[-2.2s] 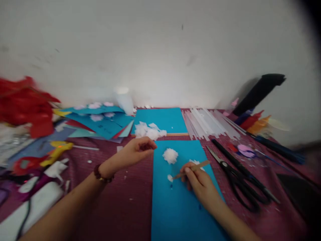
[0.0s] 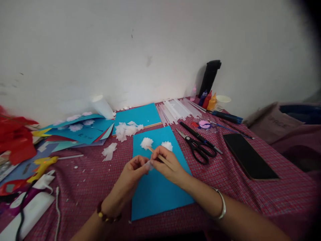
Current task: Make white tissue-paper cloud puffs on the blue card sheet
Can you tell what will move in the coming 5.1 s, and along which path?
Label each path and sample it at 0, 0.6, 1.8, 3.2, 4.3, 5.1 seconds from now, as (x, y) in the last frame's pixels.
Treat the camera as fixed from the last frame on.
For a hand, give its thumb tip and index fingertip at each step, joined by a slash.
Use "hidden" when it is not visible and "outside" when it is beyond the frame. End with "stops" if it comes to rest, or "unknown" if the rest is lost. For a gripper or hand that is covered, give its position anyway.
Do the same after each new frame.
wooden craft stick: (160, 157) (161, 160) (167, 158) (170, 156) (162, 145) (161, 147)
white tissue square: (149, 165) (147, 164) (151, 154) (147, 147) (152, 159) (151, 163)
left hand: (151, 165)/(143, 168) (147, 162)/(142, 164) (150, 151)/(150, 154) (146, 147)/(146, 151) (151, 158)/(150, 163) (149, 159)/(149, 163)
right hand: (153, 162)/(156, 159) (152, 164)/(155, 162) (154, 156)/(156, 158) (161, 153)/(158, 148) (158, 145)/(157, 148) (156, 148)/(156, 150)

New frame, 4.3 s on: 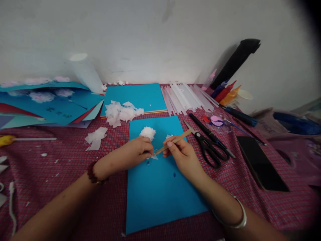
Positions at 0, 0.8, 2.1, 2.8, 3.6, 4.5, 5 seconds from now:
left hand: (153, 155)/(151, 160) (150, 156)/(149, 160) (143, 156)/(146, 158) (148, 155)/(146, 155) (127, 143)/(131, 142) (85, 138)/(85, 142) (92, 147)/(94, 139)

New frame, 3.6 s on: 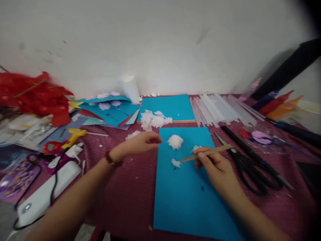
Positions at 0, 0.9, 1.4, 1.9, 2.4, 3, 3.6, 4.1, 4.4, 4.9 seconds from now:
wooden craft stick: (206, 153) (198, 154) (203, 152) (206, 152) (207, 151) (201, 155) (195, 153) (205, 152) (199, 155) (197, 155)
white tissue square: hidden hidden (132, 142) (132, 142) (134, 142) (125, 140) (176, 179) (179, 167) stops
left hand: (158, 147)/(160, 146) (126, 138)/(125, 141) (129, 145)/(131, 140) (129, 145)/(128, 145) (133, 144)/(135, 145) (123, 139)/(121, 140) (175, 173)/(172, 176) (175, 162)/(172, 164) (175, 163)/(172, 165) (179, 158)/(172, 162)

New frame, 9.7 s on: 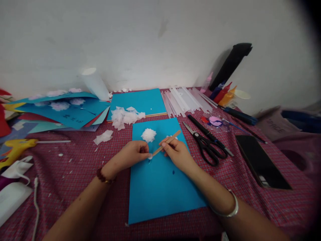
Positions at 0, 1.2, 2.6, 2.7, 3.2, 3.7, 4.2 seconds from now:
wooden craft stick: (166, 143) (172, 140) (167, 146) (164, 149) (159, 151) (160, 149) (153, 144)
white tissue square: hidden (106, 136) (127, 150) (132, 152) (141, 155) (146, 157) (148, 157)
left hand: (151, 155)/(146, 157) (103, 140)/(102, 142) (127, 150)/(123, 156) (132, 152)/(129, 158) (140, 156)/(139, 160) (143, 160)/(144, 163) (143, 161)/(146, 162)
right hand: (162, 143)/(161, 146) (168, 137)/(166, 140) (162, 146)/(159, 149) (158, 150)/(154, 153) (153, 152)/(149, 154) (154, 152)/(149, 154) (149, 146)/(147, 150)

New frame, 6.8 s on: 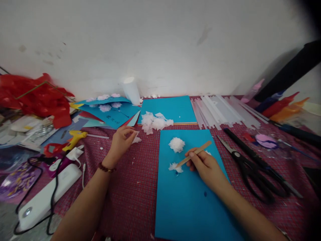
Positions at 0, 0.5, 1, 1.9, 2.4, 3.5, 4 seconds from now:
wooden craft stick: (194, 155) (191, 150) (167, 146) (155, 151) (186, 166) (207, 164) (207, 165)
white tissue square: (136, 135) (153, 148) (153, 147) (141, 155) (167, 168) (163, 182) (164, 178)
white tissue square: hidden hidden hidden (135, 149) (127, 155) stops
left hand: (136, 133)/(136, 135) (152, 149)/(152, 146) (144, 149)/(148, 142) (128, 151)/(130, 154) (168, 168)/(167, 163) (162, 178)/(160, 182) (164, 175)/(160, 175)
right hand: (190, 152)/(187, 157) (185, 152)/(185, 151) (158, 151)/(164, 149) (148, 158)/(151, 156) (176, 171)/(177, 169) (203, 158)/(197, 164) (202, 157)/(200, 166)

